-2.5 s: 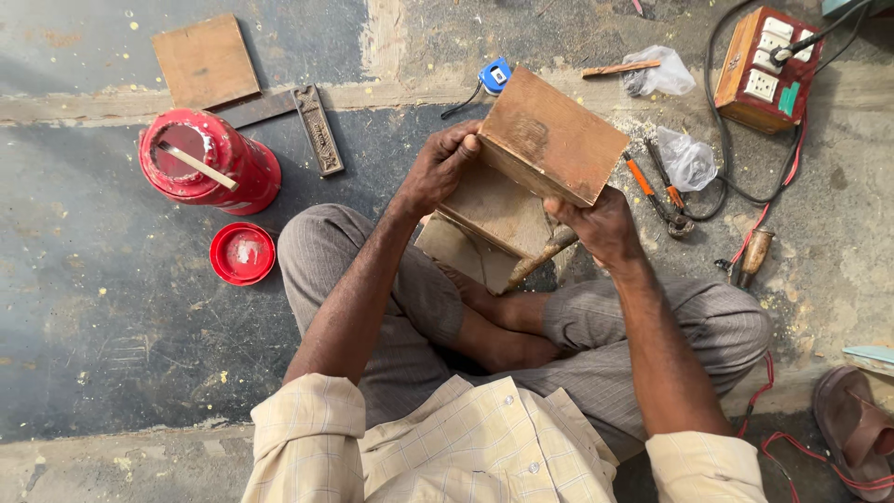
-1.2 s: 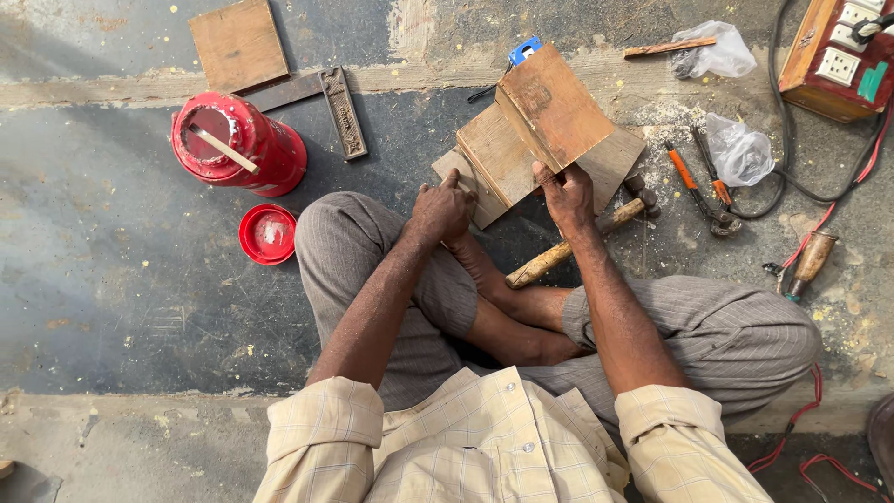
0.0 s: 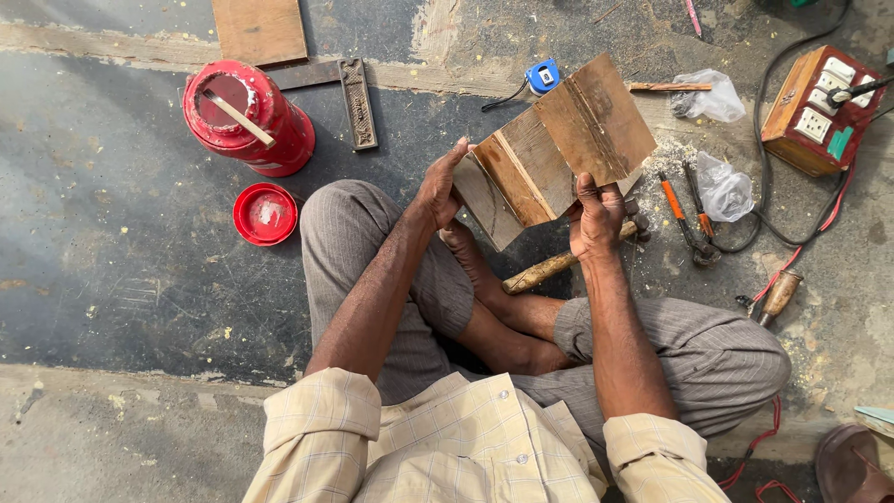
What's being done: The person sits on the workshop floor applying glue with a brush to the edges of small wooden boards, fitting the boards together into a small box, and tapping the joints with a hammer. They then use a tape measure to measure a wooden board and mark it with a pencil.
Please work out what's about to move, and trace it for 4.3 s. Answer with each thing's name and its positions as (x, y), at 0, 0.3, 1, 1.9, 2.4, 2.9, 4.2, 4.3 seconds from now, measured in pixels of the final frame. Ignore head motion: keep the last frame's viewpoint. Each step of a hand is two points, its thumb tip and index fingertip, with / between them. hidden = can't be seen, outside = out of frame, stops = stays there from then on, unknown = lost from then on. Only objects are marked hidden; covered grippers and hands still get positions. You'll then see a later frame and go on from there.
zigzag stepped plywood assembly: (548, 154) (548, 153) (551, 153) (561, 153) (560, 221) (548, 140) (533, 130) (532, 129)
left hand: (464, 135)/(481, 141) (465, 139)/(480, 142) (458, 135)/(478, 142) (448, 135)/(485, 147) (515, 213)/(527, 229) (499, 174)/(450, 152) (470, 166)/(439, 149) (472, 165)/(441, 154)
right hand: (585, 178)/(587, 159) (584, 180)/(585, 164) (584, 180)/(585, 168) (598, 179)/(601, 159) (608, 194)/(583, 166) (660, 155)/(614, 128) (611, 116)/(600, 103) (611, 115)/(600, 102)

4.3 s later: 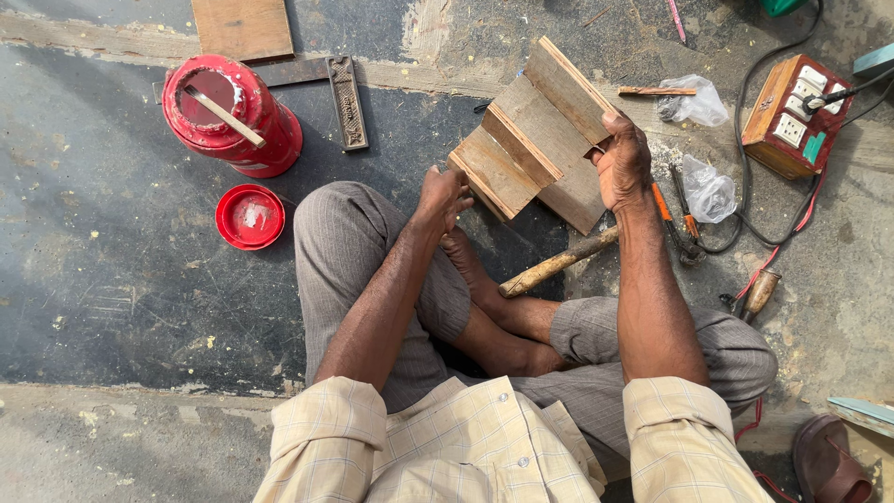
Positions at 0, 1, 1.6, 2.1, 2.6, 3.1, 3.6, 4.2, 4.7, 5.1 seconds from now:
zigzag stepped plywood assembly: (531, 131) (537, 128) (498, 141) (470, 139) (463, 134) (467, 135) (473, 128) (484, 126) (467, 129) (467, 129)
blue and white tape measure: (532, 78) (532, 78) (532, 78) (532, 78) (532, 78) (532, 78) (532, 78) (601, 150) (530, 183) (557, 198)
square plywood board: (577, 196) (577, 196) (577, 196) (577, 196) (593, 168) stops
left hand: (468, 166)/(435, 155) (501, 184)/(526, 139) (471, 112)/(446, 59) (454, 81)/(449, 66) (439, 74)/(437, 62) (423, 66)/(435, 54) (425, 61)/(447, 55) (468, 84)/(461, 46) (525, 154)/(520, 164) (517, 155)/(513, 154)
right hand: (611, 119)/(597, 106) (608, 120)/(596, 114) (564, 109)/(545, 98) (557, 112)/(538, 105) (553, 205)/(549, 171) (538, 196)/(541, 182) (509, 82)/(532, 32) (606, 121)/(601, 119) (533, 180)/(541, 161) (543, 200)/(544, 174)

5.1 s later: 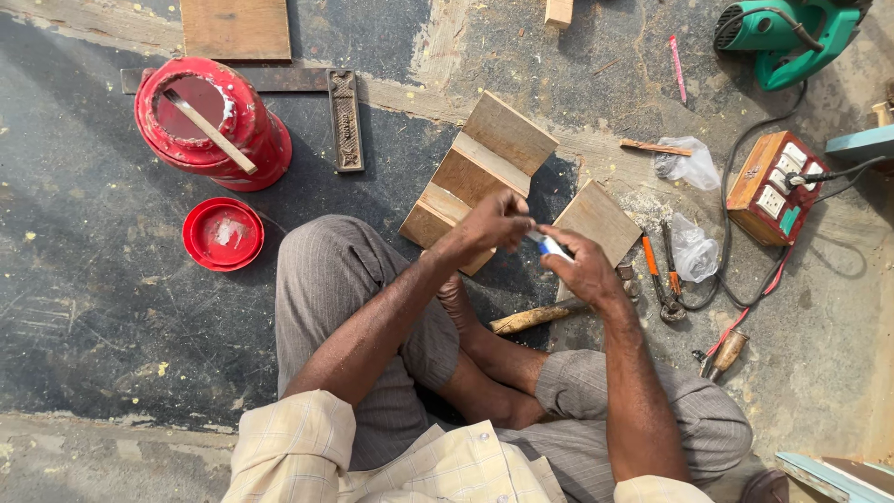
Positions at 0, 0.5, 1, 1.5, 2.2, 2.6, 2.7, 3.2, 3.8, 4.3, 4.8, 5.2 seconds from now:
zigzag stepped plywood assembly: (475, 179) (493, 184) (469, 215) (461, 214) (463, 217) (461, 219) (460, 219) (497, 138) (490, 148) (447, 151) (433, 173) (433, 173)
blue and white tape measure: (552, 250) (652, 274) (690, 281) (617, 286) (646, 248) (645, 230) (644, 231) (565, 301) (531, 293) (549, 286) (550, 270) (550, 294)
left hand: (524, 212)/(519, 209) (481, 148)/(460, 152) (507, 196)/(490, 178) (500, 195)/(483, 174) (501, 199)/(483, 179) (500, 202)/(483, 180) (501, 201)/(484, 180) (475, 110)/(476, 108) (470, 90)/(473, 108) (440, 90)/(435, 115) (445, 86)/(436, 78) (371, 180)/(371, 163)
right hand: (545, 260)/(547, 231) (643, 252)/(639, 250) (660, 262)/(662, 263) (591, 272)/(595, 271) (616, 234)/(620, 233) (612, 216)/(619, 216) (613, 215)/(620, 216) (557, 270)/(556, 277) (535, 263)/(538, 272) (558, 257)/(560, 263) (557, 242)/(559, 246) (555, 267)/(552, 269)

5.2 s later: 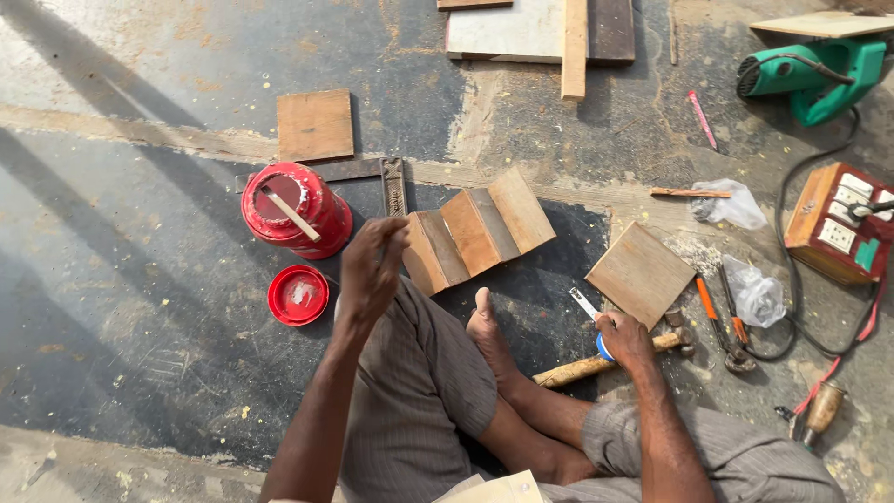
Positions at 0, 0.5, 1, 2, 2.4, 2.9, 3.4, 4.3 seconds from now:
blue and white tape measure: (605, 345) (697, 381) outside (804, 141) (757, 81) (700, 73) (658, 126) (643, 161)
square plywood board: (640, 275) (640, 275) (640, 275) (683, 289) (662, 131) (589, 78) (591, 67) (583, 97)
left hand: (400, 237)/(400, 224) (301, 404)/(300, 390) (360, 463)/(338, 434) (471, 330)/(465, 304) (374, 364)/(360, 357) (570, 78)/(553, 85) (614, 85)/(565, 63) (602, 74)/(581, 84)
right hand: (602, 314)/(601, 317) (662, 342)/(674, 349) outside (659, 273)/(676, 247) (723, 115)/(716, 94) (677, 52)/(677, 24) (640, 93)/(625, 89) (619, 136)/(599, 139)

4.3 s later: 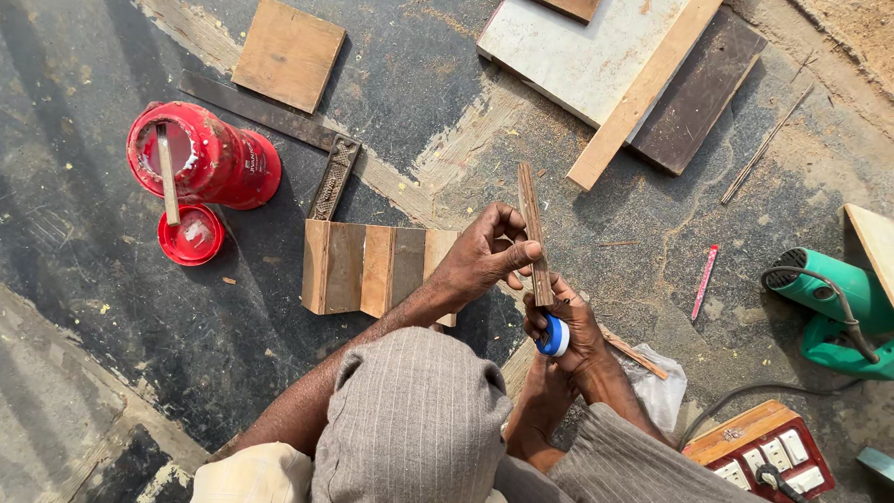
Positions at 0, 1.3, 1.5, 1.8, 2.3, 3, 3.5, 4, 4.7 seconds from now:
blue and white tape measure: (553, 335) (548, 319) (553, 324) (593, 318) (548, 308) (496, 287) (495, 281) (496, 278) (488, 283)
square plywood board: (534, 233) (531, 225) (527, 221) (542, 227) (553, 243) stops
left hand: (535, 245)/(524, 228) (501, 222)/(524, 243) (492, 217)/(514, 228) (493, 225)/(497, 222) (553, 290)/(556, 285) (509, 296)/(494, 290) (499, 282)/(502, 281) (497, 282)/(503, 280) (506, 261)/(508, 267)
right hand: (545, 296)/(536, 277) (522, 306)/(542, 280) (542, 299)/(559, 265) (597, 285)/(597, 256) (566, 293)/(564, 277) (602, 292)/(614, 281) (588, 286)/(601, 274) stops

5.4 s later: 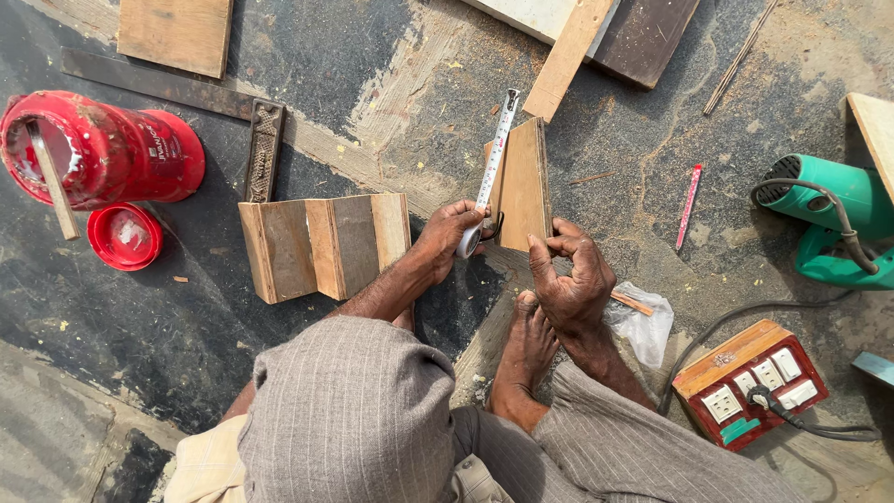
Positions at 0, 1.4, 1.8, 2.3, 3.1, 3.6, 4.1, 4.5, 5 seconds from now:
blue and white tape measure: (469, 240) (473, 246) (470, 245) (456, 243) (435, 171) (546, 21) (585, 42) stops
square plywood board: (520, 186) (542, 173) (592, 183) (527, 203) (641, 31) (634, 22) stops
pink pen: (687, 207) (687, 207) (687, 207) (687, 207) (687, 207) (687, 192) (686, 178) (695, 193) (701, 116)
left hand: (480, 210)/(486, 216) (485, 212)/(491, 221) (481, 215)/(486, 223) (467, 215)/(473, 223) (458, 141)/(464, 153) (564, 25)/(552, 29) (596, 40)/(589, 42) stops
right hand: (531, 244)/(553, 244) (566, 207)/(592, 165) (628, 232)/(662, 203) (553, 246)/(576, 232) (660, 68)/(655, 60) (659, 71)/(660, 65) (664, 190)/(683, 191) (685, 194)/(684, 193) (683, 109)/(674, 100)

